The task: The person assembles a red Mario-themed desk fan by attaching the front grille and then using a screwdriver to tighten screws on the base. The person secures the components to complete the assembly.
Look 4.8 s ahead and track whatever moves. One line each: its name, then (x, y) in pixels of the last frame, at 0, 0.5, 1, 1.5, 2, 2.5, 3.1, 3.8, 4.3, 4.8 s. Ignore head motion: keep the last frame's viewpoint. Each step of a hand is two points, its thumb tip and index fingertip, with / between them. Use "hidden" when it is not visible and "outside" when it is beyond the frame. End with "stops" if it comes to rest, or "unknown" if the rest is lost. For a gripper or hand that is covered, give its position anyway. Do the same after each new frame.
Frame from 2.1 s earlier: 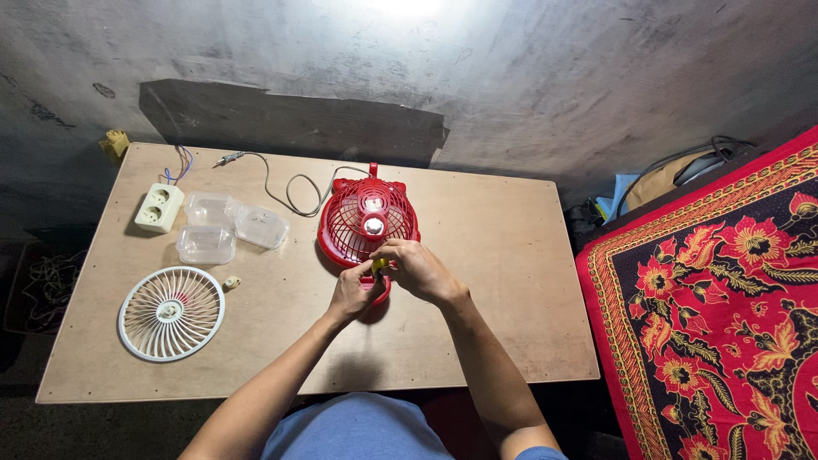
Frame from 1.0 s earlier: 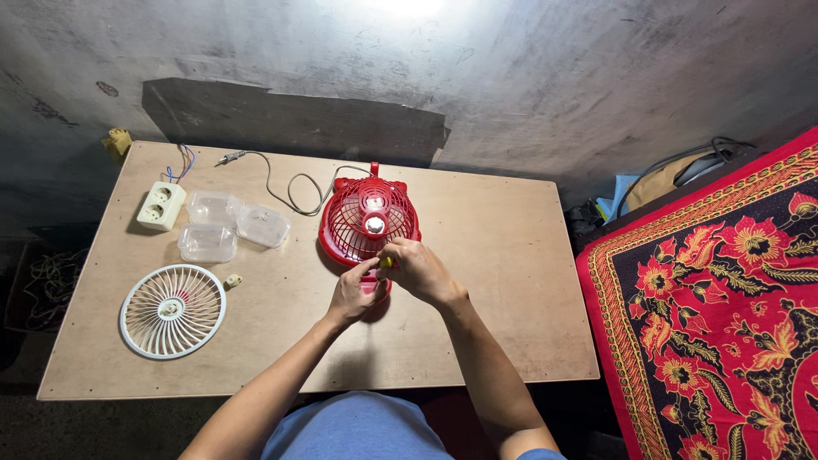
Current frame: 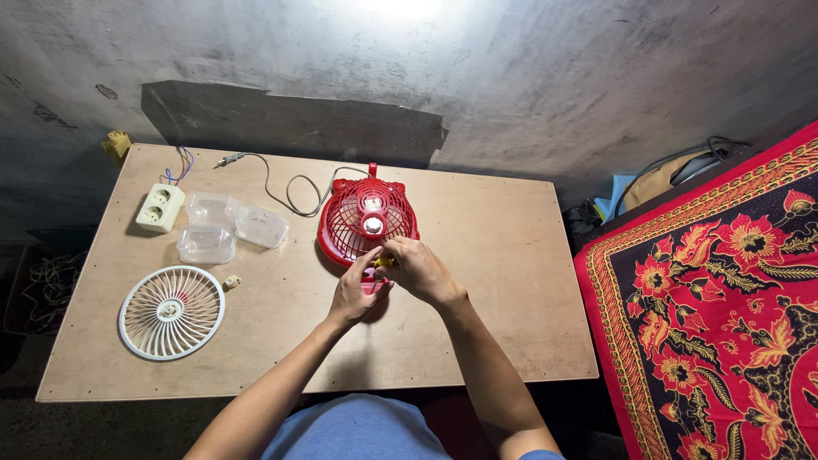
left hand: (395, 284)/(379, 248) (388, 277)/(379, 263) (396, 284)/(375, 254) (386, 273)/(378, 264) (393, 279)/(372, 254) (386, 274)/(379, 262) (395, 281)/(376, 262) (389, 278)/(385, 268) (390, 274)/(375, 260) (388, 280)/(387, 267)
right hand: (380, 270)/(385, 259) (374, 273)/(373, 246) (378, 267)/(388, 258) (379, 277)/(368, 247) (373, 267)/(389, 258) (380, 273)/(368, 248) (375, 265)/(393, 259) (378, 269)/(372, 258) (373, 265)/(393, 257) (380, 275)/(367, 251)

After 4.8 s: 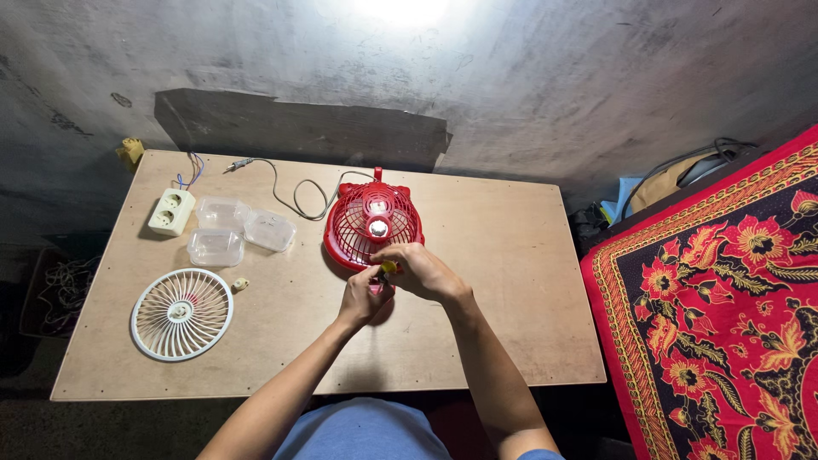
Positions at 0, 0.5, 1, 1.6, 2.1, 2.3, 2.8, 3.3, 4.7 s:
left hand: (392, 284)/(391, 270) (398, 281)/(378, 263) (393, 276)/(382, 269) (402, 283)/(381, 265) (396, 277)/(387, 269) (397, 282)/(379, 252) (391, 277)/(377, 270) (393, 281)/(384, 255) (393, 277)/(378, 268)
right hand: (384, 278)/(371, 255) (377, 265)/(398, 261) (384, 273)/(374, 252) (380, 268)/(401, 262) (387, 277)/(377, 257) (389, 271)/(392, 257) (375, 269)/(390, 250) (386, 270)/(395, 260) (373, 267)/(395, 256)

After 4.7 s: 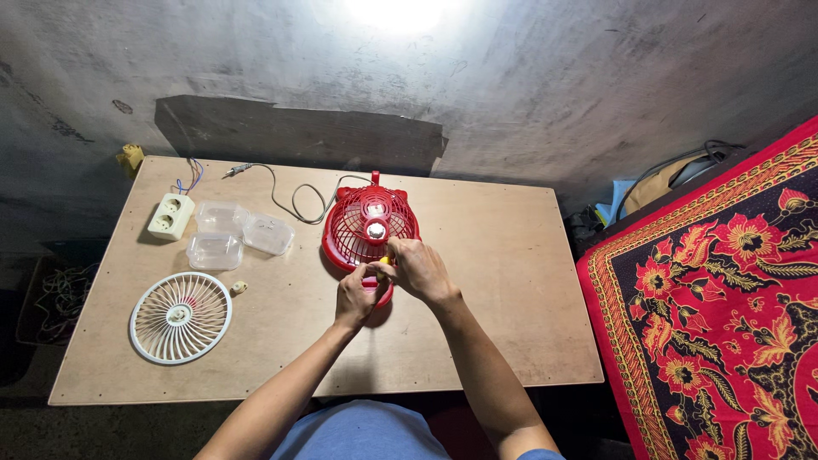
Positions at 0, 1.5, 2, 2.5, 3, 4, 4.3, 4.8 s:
right hand: (372, 267)/(394, 257) (380, 269)/(384, 260) (378, 266)/(389, 249) (386, 272)/(391, 261) (375, 271)/(390, 252) (374, 264)/(396, 257) (382, 273)/(373, 250) (375, 267)/(397, 260)

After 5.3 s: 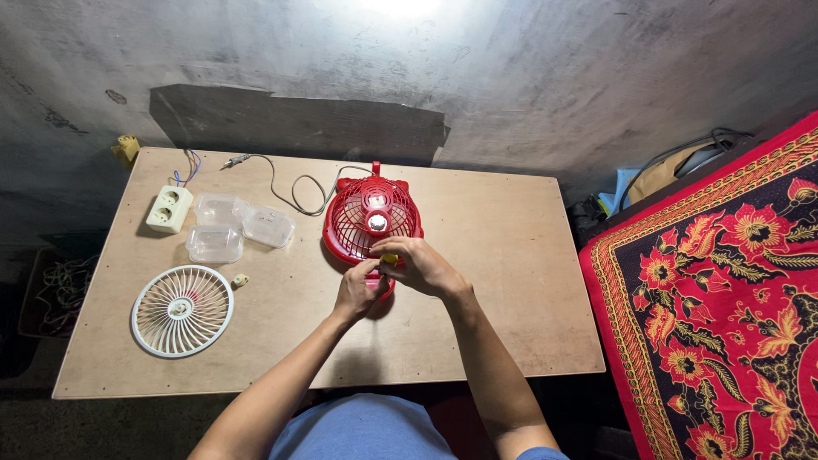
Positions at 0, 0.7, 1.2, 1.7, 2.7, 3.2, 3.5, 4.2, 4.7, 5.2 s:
right hand: (382, 269)/(372, 251) (375, 258)/(395, 251) (385, 266)/(381, 250) (378, 262)/(398, 254) (375, 259)/(399, 253) (385, 267)/(382, 252) (379, 258)/(397, 251) (386, 268)/(379, 250) (376, 262)/(394, 249) (384, 265)/(377, 248)

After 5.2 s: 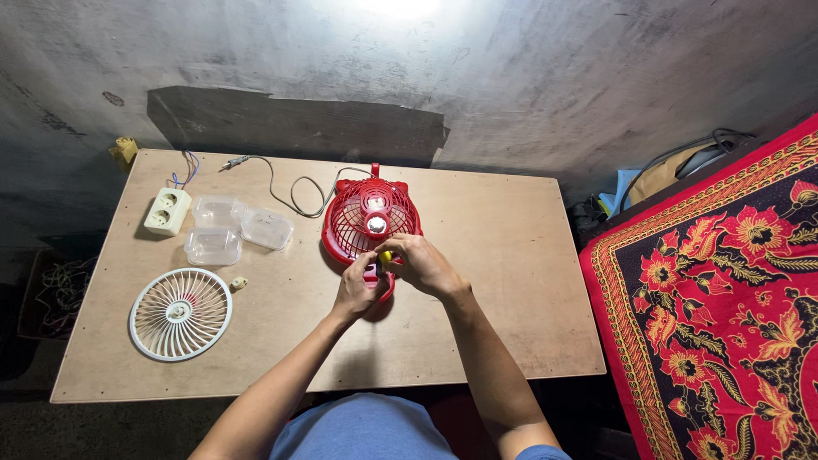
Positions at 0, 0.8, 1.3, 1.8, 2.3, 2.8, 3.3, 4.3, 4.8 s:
right hand: (384, 268)/(377, 250) (381, 273)/(370, 252) (374, 269)/(390, 255) (380, 269)/(381, 258) (375, 265)/(384, 245) (382, 266)/(394, 257) (380, 272)/(378, 244) (385, 273)/(376, 249) (378, 267)/(399, 256)

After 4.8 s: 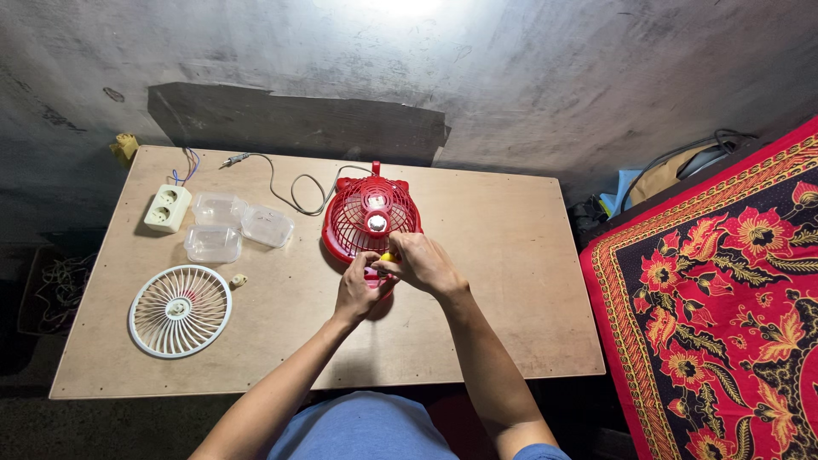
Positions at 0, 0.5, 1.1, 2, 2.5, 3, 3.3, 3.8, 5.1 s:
right hand: (378, 265)/(398, 253) (384, 269)/(378, 252) (378, 268)/(380, 244) (373, 262)/(383, 245) (383, 268)/(384, 255) (376, 267)/(379, 244) (384, 272)/(378, 256) (373, 263)/(386, 248) (377, 268)/(394, 256)

